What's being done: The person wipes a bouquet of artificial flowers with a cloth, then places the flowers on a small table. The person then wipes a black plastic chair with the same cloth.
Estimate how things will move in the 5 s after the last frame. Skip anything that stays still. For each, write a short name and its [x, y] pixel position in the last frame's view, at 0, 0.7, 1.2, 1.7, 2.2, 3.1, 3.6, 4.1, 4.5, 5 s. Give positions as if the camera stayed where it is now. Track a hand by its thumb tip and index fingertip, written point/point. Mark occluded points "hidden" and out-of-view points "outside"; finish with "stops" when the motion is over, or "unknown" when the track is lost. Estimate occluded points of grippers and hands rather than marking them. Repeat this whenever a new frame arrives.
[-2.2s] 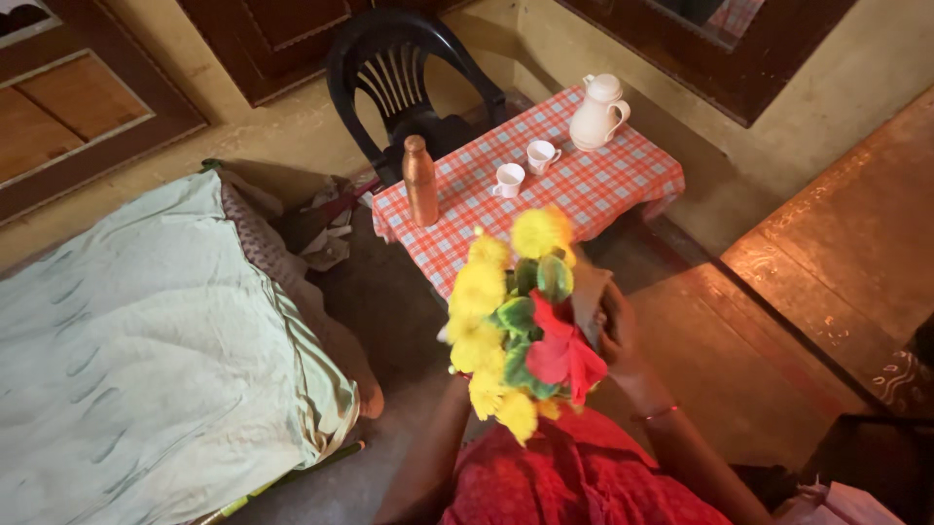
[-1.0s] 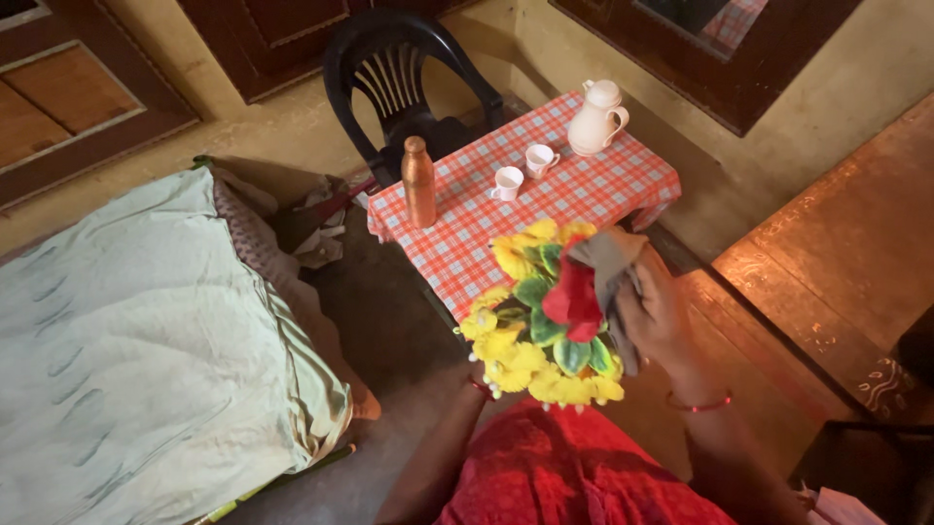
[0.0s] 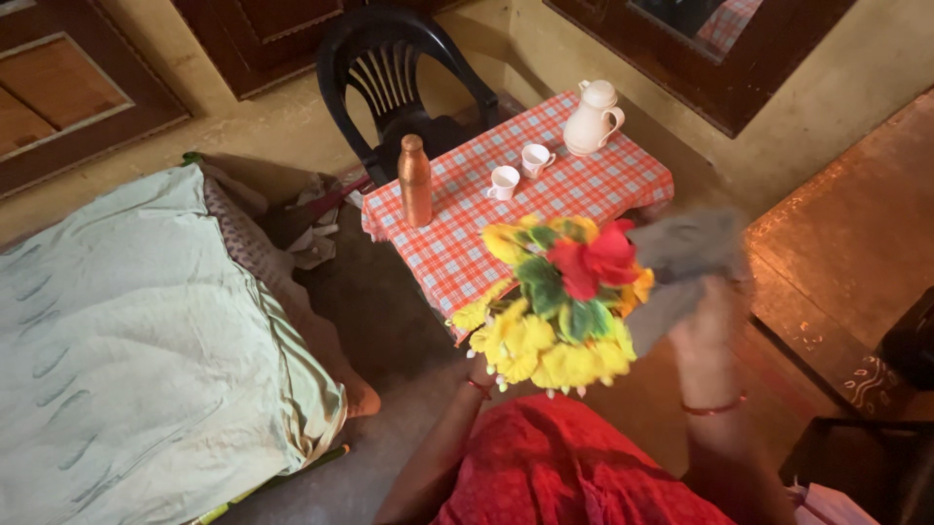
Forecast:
artificial flower bouquet in black vase: [555, 306] [501, 255] [502, 257] [492, 268] [480, 259] [490, 259] [469, 270] [573, 319] [532, 292] [501, 278]
gray cloth: [686, 262] [527, 340] [665, 267] [520, 299] [581, 356] [549, 343] [595, 387] [618, 380] [637, 375] [663, 367]
left hand: [524, 341]/[526, 325] [495, 307]/[492, 291] [499, 294]/[507, 288] [500, 305]/[520, 296] [479, 288]/[501, 293] [501, 293]/[511, 288] [497, 306]/[502, 296] [533, 327]/[541, 318] [528, 326]/[534, 316] [529, 322]/[533, 312]
right hand: [695, 267]/[696, 240] [541, 384]/[536, 370] [683, 279]/[678, 245] [523, 315]/[528, 297] [605, 337]/[596, 314] [546, 338]/[542, 325] [612, 350]/[596, 346] [661, 339]/[669, 318] [616, 346]/[616, 321] [673, 369]/[664, 347]

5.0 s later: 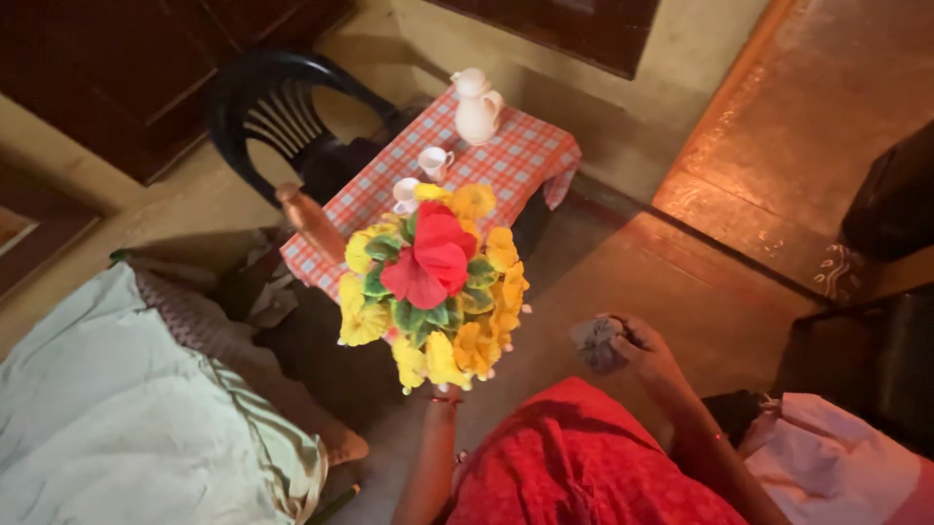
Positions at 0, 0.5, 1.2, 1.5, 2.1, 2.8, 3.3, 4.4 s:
artificial flower bouquet in black vase: [432, 286] [570, 284] [629, 235] [685, 242] [757, 221] [801, 218] [730, 192] [599, 194]
gray cloth: [598, 343] [649, 363] [740, 365] [792, 382] outside outside hidden hidden
left hand: [469, 324]/[473, 312] [571, 327]/[578, 318] [635, 272]/[643, 264] [682, 275]/[692, 269] [772, 266]/[783, 261] [809, 266]/[817, 258] [737, 235]/[737, 220] [583, 169]/[566, 135]
right hand: [614, 340]/[602, 319] [653, 347]/[648, 333] [736, 378]/[745, 362] [792, 404]/[809, 388] outside [819, 283]/[818, 272] [762, 236]/[756, 220] [633, 213]/[630, 197]

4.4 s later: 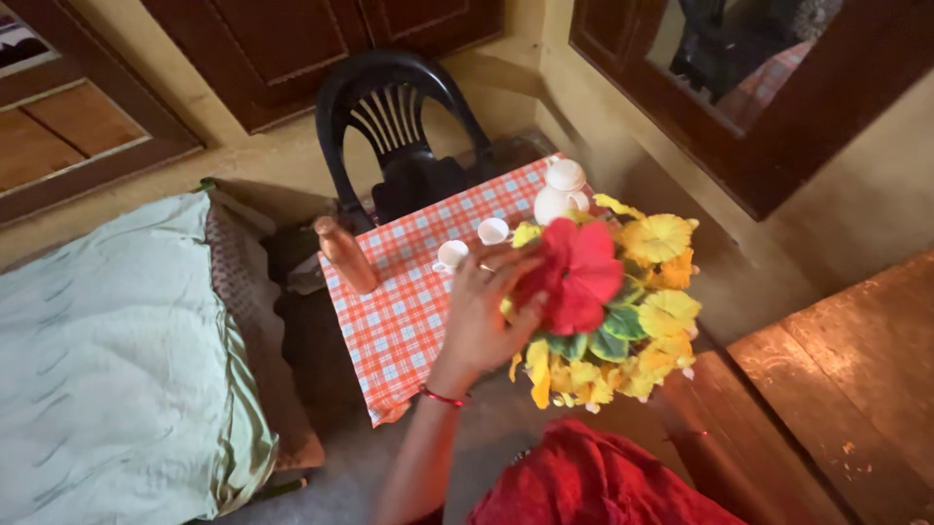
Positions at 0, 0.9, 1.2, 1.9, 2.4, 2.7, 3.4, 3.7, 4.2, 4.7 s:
artificial flower bouquet in black vase: [606, 303] [553, 175] [511, 147] [495, 154] [497, 188] [481, 212] [454, 243] [446, 239] [435, 237] [452, 266]
small white cup: [452, 257] [452, 257] [452, 257] [445, 272] [398, 302] [395, 295] [379, 304] stops
left hand: [546, 299]/[541, 258] [491, 306]/[480, 299] [474, 309]/[460, 304] [468, 291]/[432, 257] [422, 308]/[384, 297] [418, 302]/[378, 288] [432, 265]/[437, 255] [440, 254]/[442, 246] [429, 250]/[429, 241] [452, 287]/[445, 277]
right hand: [632, 339]/[637, 319] [566, 235]/[561, 215] [522, 220]/[513, 202] [478, 213]/[476, 198] [480, 240]/[480, 224] [472, 254]/[470, 239] [462, 256]/[454, 245] [466, 251]/[456, 241] [485, 250]/[480, 234] [504, 256]/[504, 254]

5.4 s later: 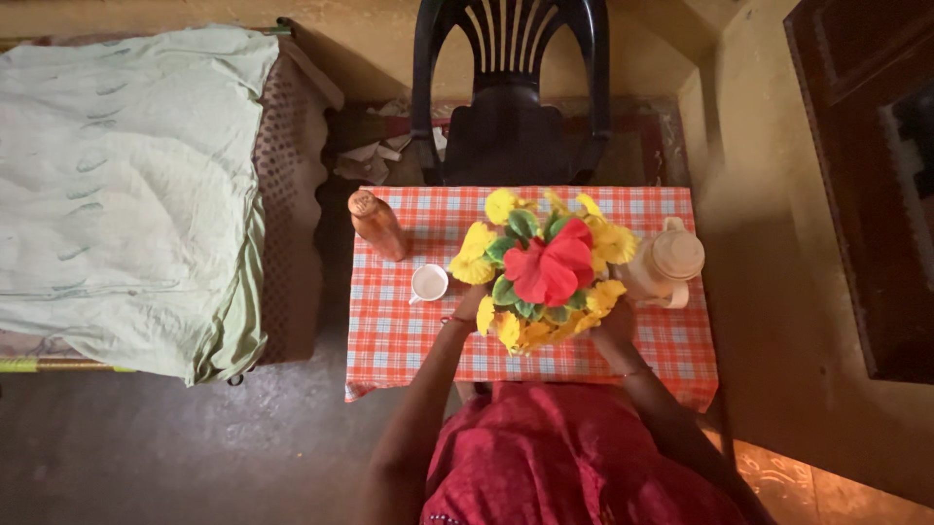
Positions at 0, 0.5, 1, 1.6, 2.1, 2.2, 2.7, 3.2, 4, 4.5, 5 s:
artificial flower bouquet in black vase: [543, 268] [523, 249] [536, 274] [513, 284] [522, 282] stops
left hand: [510, 287]/[512, 262] [497, 271]/[504, 258] [517, 285]/[519, 274] [471, 323]/[469, 313] [482, 321]/[480, 312] [485, 316]/[482, 304] [496, 314]/[493, 302] [476, 318]/[471, 306] [529, 275]/[525, 246] [531, 227]/[523, 217] [532, 266]/[529, 230]
right hand: [584, 303]/[588, 288] [593, 303]/[592, 297] [548, 270]/[567, 222] [529, 256]/[524, 229] [539, 268]/[529, 216] [543, 269]/[536, 215] [565, 256]/[566, 212] [629, 244]/[630, 233] [566, 250]/[585, 222] [541, 294]/[534, 259] [576, 271]/[585, 242]

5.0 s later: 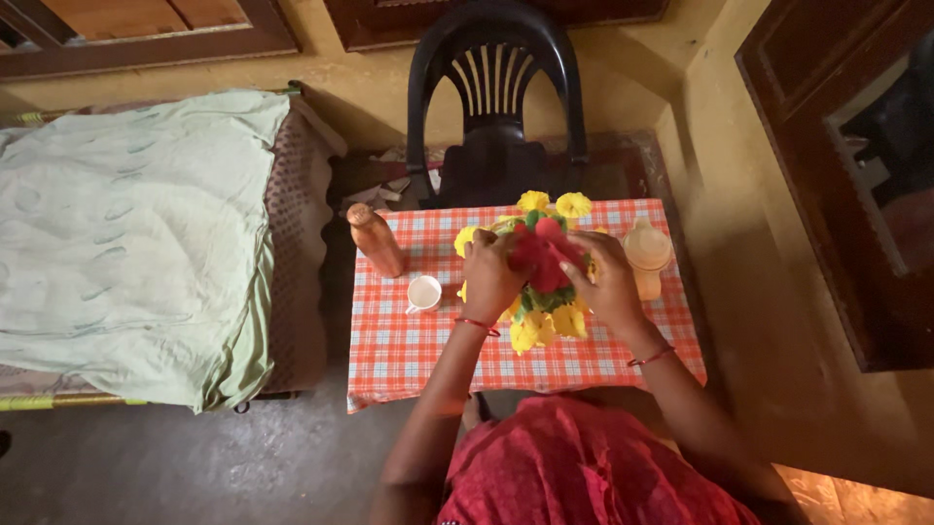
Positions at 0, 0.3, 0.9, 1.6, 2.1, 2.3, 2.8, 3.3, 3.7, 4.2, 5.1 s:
small white cup: [423, 293] [423, 293] [423, 293] [423, 293] [423, 293] [410, 293] [406, 298] [407, 299] [410, 280] [423, 261] [423, 262]
small white cup: hidden [578, 290] [578, 290] [578, 290] [578, 290] [578, 290] [578, 290] [584, 275] [588, 264] [593, 252] [597, 256]
white lidded jug: [642, 258] [642, 258] [620, 260] [612, 259] [635, 267] [645, 277] stops
left hand: [527, 265]/[522, 232] [506, 259]/[492, 235] [446, 296]/[445, 281] [434, 312]/[425, 300] [426, 313]/[389, 303] [421, 308]/[389, 294] [412, 305]/[404, 315] [413, 319]/[419, 329] [415, 302]/[421, 311] [426, 281]/[431, 292] [423, 281]/[420, 284]
right hand: [565, 262]/[571, 234] [588, 251]/[591, 230] [612, 273]/[643, 241] [622, 271]/[616, 274] [644, 279]/[643, 274] [653, 287]/[649, 283] [624, 302]/[632, 302] [570, 316]/[569, 314] [574, 299]/[576, 295] [580, 272]/[579, 277] [630, 294]/[664, 289]

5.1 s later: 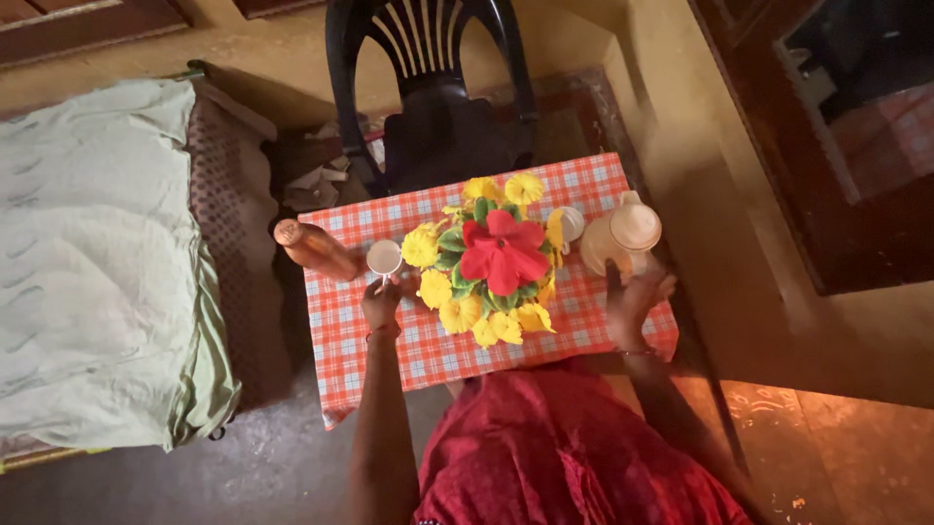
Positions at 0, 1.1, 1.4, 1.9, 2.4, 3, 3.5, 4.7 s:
white lidded jug: [620, 238] [616, 282] [619, 278] [617, 297] stops
copper bottle: [317, 249] [317, 249] [317, 249] [317, 249] [317, 249] [313, 254] [321, 299] [315, 350]
left hand: [388, 274]/[385, 276] [417, 340]/[407, 333] [419, 347]/[408, 341] [413, 337]/[399, 328] [373, 371]/[353, 347] [365, 389]/[362, 358] [366, 387]/[367, 364] [365, 377]/[322, 348]
right hand: [608, 263]/[643, 254] [631, 295]/[627, 291] [633, 295]/[627, 291] [635, 302]/[670, 297] [362, 329]/[360, 290] [286, 254]/[295, 224] [299, 306]/[307, 276] [312, 373]/[323, 308]

